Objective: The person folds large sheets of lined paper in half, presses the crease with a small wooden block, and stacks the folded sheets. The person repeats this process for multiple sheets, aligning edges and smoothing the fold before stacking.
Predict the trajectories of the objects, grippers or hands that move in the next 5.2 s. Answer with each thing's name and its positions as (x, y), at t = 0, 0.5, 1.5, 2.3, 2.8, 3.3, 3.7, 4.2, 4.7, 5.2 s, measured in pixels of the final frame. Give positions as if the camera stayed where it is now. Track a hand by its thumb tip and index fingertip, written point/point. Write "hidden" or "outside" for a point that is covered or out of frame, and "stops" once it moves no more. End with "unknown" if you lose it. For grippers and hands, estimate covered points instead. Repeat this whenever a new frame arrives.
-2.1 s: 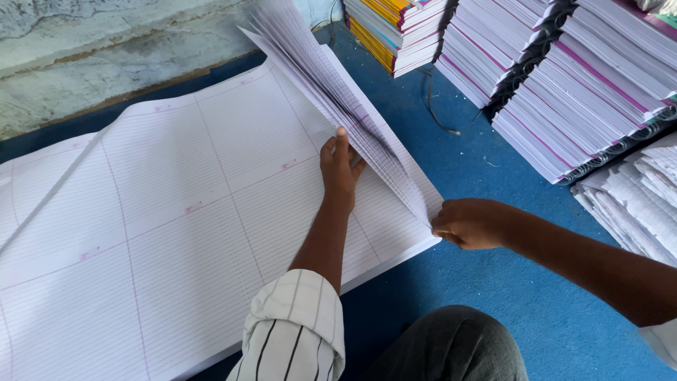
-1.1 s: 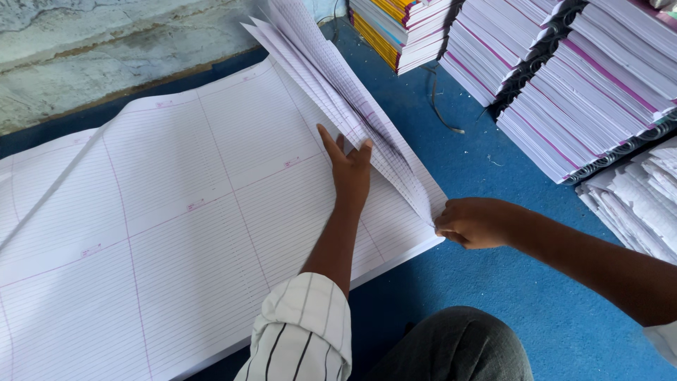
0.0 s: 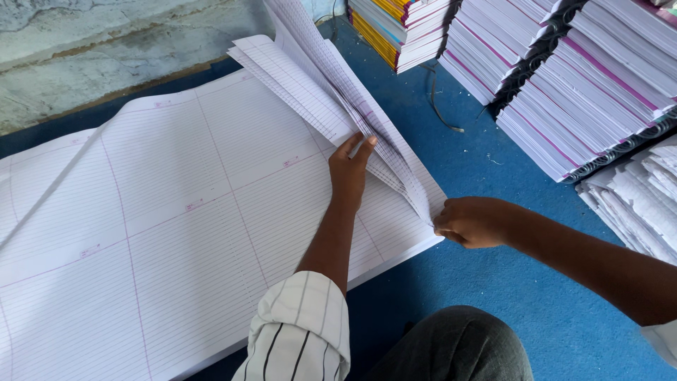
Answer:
left hand: (375, 139)/(364, 135) (372, 142)/(367, 136) (377, 138)/(366, 136) (364, 145)/(369, 154) (358, 143)/(361, 154) (354, 134)/(364, 131) (354, 135)/(333, 124) (353, 135)/(340, 128) (406, 191)/(423, 202) (328, 252)/(354, 256)
right hand: (442, 239)/(440, 236) (442, 238)/(441, 235) (441, 238)/(438, 234) (445, 236)/(464, 236) (394, 152)/(401, 162) (391, 134)/(398, 138) (405, 137)/(404, 143) (415, 157)/(410, 147) (413, 154)/(412, 144) (420, 151)/(420, 141)

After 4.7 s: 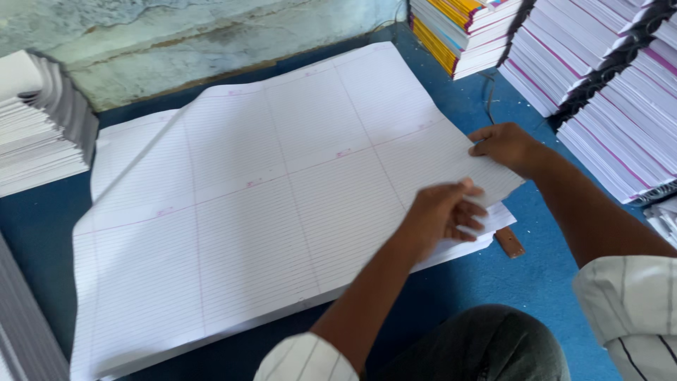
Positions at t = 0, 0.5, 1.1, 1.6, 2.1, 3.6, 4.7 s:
bunch of large lined paper sheets: (288, 175) (292, 176) (293, 172) (295, 169) (296, 167) (300, 166) (319, 162)
left hand: (466, 182)/(481, 197) (381, 235)/(404, 245) (264, 283)/(273, 276) (180, 300)/(192, 290) (98, 325)/(112, 316) (88, 237)/(95, 237) (116, 233)/(118, 238)
right hand: (473, 152)/(472, 142) (481, 149)/(481, 140) (477, 161)/(479, 154) (478, 159)/(484, 152) (504, 165)/(484, 153) (481, 127)/(482, 128) (483, 114)/(487, 122)

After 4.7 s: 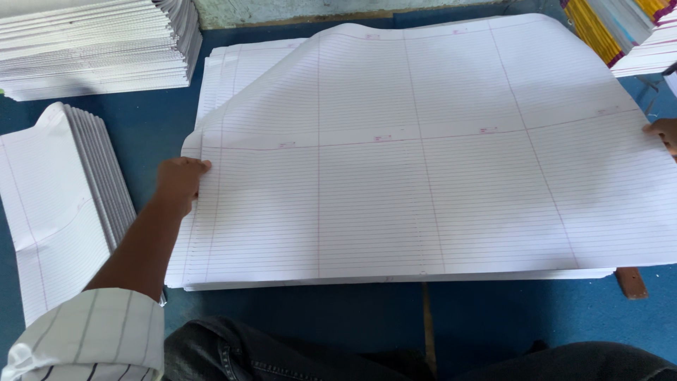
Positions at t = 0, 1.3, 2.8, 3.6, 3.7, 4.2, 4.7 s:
bunch of large lined paper sheets: (421, 139) (464, 136) (421, 146) (396, 147) (395, 146) (391, 146) (382, 146)
left hand: (209, 163)/(209, 168) (257, 162)/(255, 168) (287, 165)/(279, 165) (309, 150)/(295, 161) (305, 153)/(295, 163) (293, 161)/(282, 161) (287, 155)/(280, 156)
right hand: (622, 127)/(622, 137) (604, 63)/(618, 68) (342, 148)/(351, 162) (295, 158)/(307, 177) (296, 160)/(303, 177) (306, 159)/(305, 163) (438, 122)/(441, 110)

